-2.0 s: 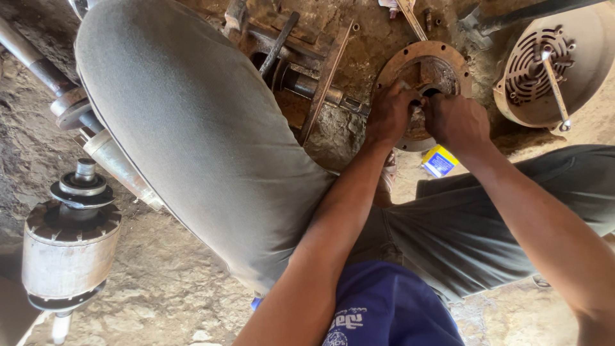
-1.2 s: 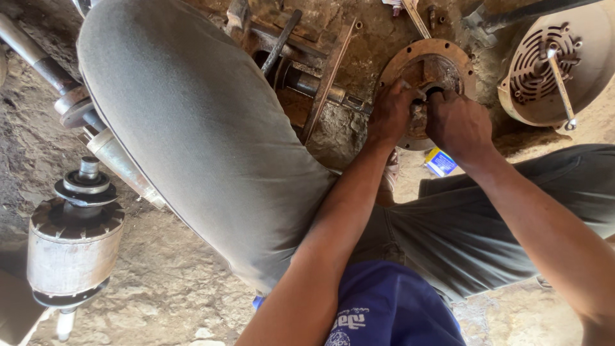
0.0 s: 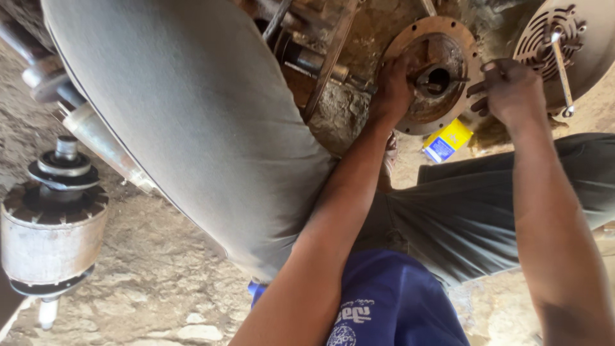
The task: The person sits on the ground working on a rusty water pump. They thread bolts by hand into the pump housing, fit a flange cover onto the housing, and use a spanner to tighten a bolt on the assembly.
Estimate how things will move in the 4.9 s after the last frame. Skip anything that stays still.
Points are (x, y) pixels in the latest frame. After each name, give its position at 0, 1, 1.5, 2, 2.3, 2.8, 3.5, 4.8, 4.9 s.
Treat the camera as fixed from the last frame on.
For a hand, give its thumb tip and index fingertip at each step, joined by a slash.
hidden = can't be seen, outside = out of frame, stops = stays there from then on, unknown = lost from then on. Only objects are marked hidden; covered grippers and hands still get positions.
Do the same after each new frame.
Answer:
rusty round flange cover: (431, 77) (444, 70) (443, 68) (453, 66) (463, 67) (461, 68) (474, 74) (468, 70) (466, 73)
threaded steel stud bolt: (459, 80) (453, 81) (453, 80) (470, 79) (490, 76) (493, 72) (511, 82) (502, 87) (500, 85)
left hand: (412, 80)/(417, 54) (408, 59)/(382, 44) (399, 53)/(383, 49) (428, 57)/(413, 52) (451, 50)/(444, 53) (455, 43)/(453, 47) (474, 81)/(474, 72) (461, 85)/(460, 76) (459, 83)/(458, 74)
right hand: (490, 62)/(488, 67) (465, 87)/(463, 83) (470, 85)/(466, 80) (479, 84)/(480, 78) (498, 80)/(500, 70) (441, 128)/(475, 86) (475, 131)/(473, 124) (519, 85)/(521, 87) (519, 82)/(521, 85)

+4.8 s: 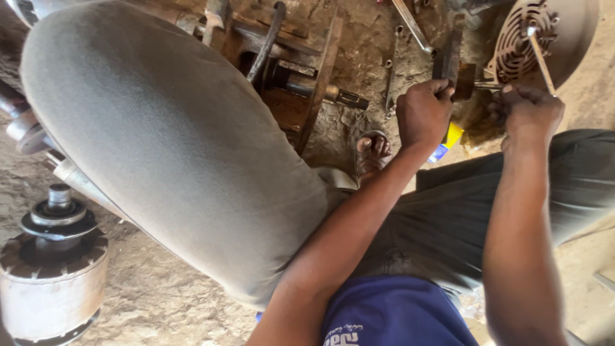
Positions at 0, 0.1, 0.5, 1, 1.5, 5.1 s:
rusty round flange cover: (455, 75) (454, 78) (449, 69) (452, 70) (451, 75) (400, 66)
threaded steel stud bolt: (490, 86) (488, 83) (478, 82) (483, 86) (487, 79) (437, 52)
left hand: (449, 90)/(448, 81) (447, 88)/(445, 79) (436, 81)/(433, 73) (440, 82)/(440, 72) (435, 85)/(433, 77) (383, 69)/(382, 67)
right hand: (507, 83)/(509, 84) (507, 80)/(509, 82) (494, 73)/(498, 72) (497, 92)/(501, 88) (525, 78)/(528, 72) outside

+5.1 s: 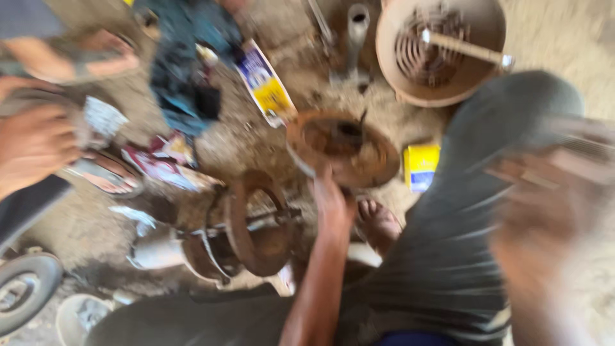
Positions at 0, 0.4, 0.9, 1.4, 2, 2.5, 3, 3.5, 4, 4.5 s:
rusty round flange cover: (343, 147) (260, 165) (249, 248) (251, 254) (256, 221) (259, 217) (263, 228) (228, 245) (226, 229) (233, 209)
threaded steel stud bolt: (362, 118) (323, 124) (335, 162) (330, 155) (385, 178) (404, 195) (417, 221) (360, 190) (327, 158) (364, 191)
left hand: (331, 159)/(332, 155) (281, 251)/(274, 235) (161, 216)/(167, 192) (28, 118)/(45, 106) (64, 87)/(91, 84) (101, 133)/(124, 104) (98, 152)/(139, 101) (51, 232)/(105, 149) (97, 165)/(116, 130) (59, 147)/(48, 120)
right hand: (537, 150)/(536, 130) (323, 70)/(299, 78) (287, 146)/(260, 100) (278, 166)/(256, 113) (291, 161)/(253, 86) (316, 148)/(290, 51) (343, 172)/(318, 56) (288, 154)/(264, 103) (275, 167)/(248, 120) (295, 155)/(278, 103)

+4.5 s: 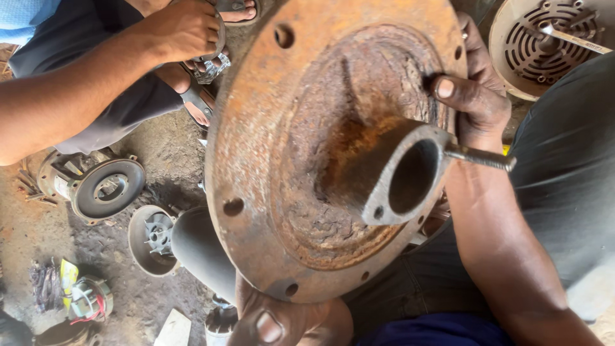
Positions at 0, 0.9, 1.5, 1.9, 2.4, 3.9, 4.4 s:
rusty round flange cover: (338, 149) (347, 138) (352, 144) (353, 147) (347, 143) (427, 147) (429, 152)
threaded steel stud bolt: (480, 158) (474, 172) (443, 151) (429, 136) (430, 123) (440, 132) (435, 150)
threaded steel stud bolt: hidden hidden (486, 45) (467, 57) hidden hidden hidden
left hand: (207, 68)/(209, 43) (292, 205)/(305, 167) (245, 232)/(239, 226) (248, 231)/(260, 176) (305, 215)/(292, 155) (390, 151)/(375, 164) (416, 170)/(389, 169)
right hand: (444, 87)/(441, 36) (456, 89)/(460, 12) (461, 100)/(453, 21) (450, 103)/(438, 39) (410, 100)/(400, 69) (453, 111)/(475, 116) (419, 92)/(439, 94)

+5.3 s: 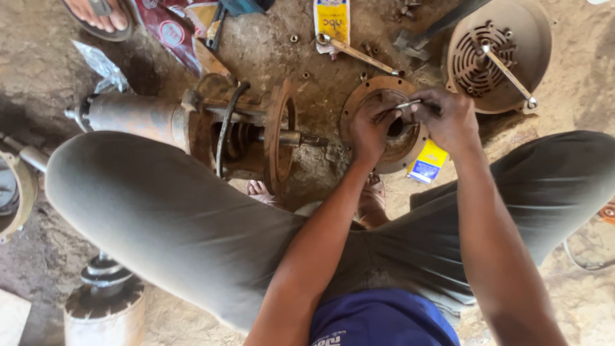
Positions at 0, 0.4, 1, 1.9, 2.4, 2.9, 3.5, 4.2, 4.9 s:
threaded steel stud bolt: (406, 104) (387, 127) (378, 124) (380, 131) stops
left hand: (397, 112)/(394, 102) (375, 129)/(376, 115) (372, 132)/(375, 116) (377, 130)/(380, 125) (382, 130)/(383, 123) (374, 128)/(379, 119) (371, 127)/(379, 118) (377, 133)/(378, 120) (379, 125)/(375, 112)
right hand: (413, 108)/(416, 96) (394, 127)/(392, 118) (381, 131)/(381, 122) (387, 131)/(392, 133) (384, 129)/(391, 126) (383, 121)/(400, 125) (385, 120)/(403, 127) (386, 132)/(394, 129) (267, 46)/(257, 27)

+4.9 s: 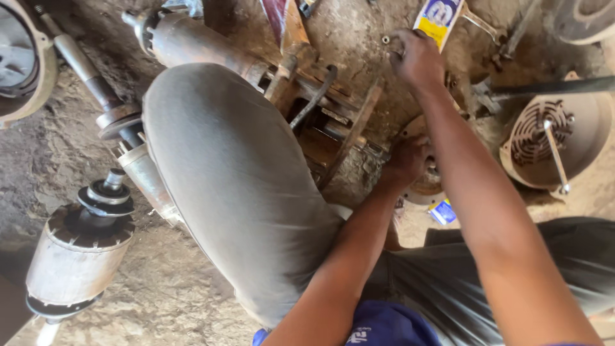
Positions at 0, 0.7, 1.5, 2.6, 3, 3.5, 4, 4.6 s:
rusty round flange cover: (429, 159) (446, 159) (444, 161) stops
small hex nut: (385, 39) (439, 107) (448, 158) (447, 158) (448, 158) hidden hidden (448, 162)
left hand: (436, 159)/(438, 146) (440, 161)/(445, 152) (434, 161)/(445, 154) (435, 164)/(445, 155) (435, 164)/(445, 155) (446, 167)/(456, 159) (442, 165)/(454, 161) (440, 166)/(451, 161)
right hand: (387, 44)/(386, 20) (445, 123)/(442, 101) (459, 175)/(459, 162) (460, 173)/(461, 164) (457, 172)/(469, 168) (465, 174)/(461, 164) (453, 176)/(464, 168) (449, 184)/(466, 168)

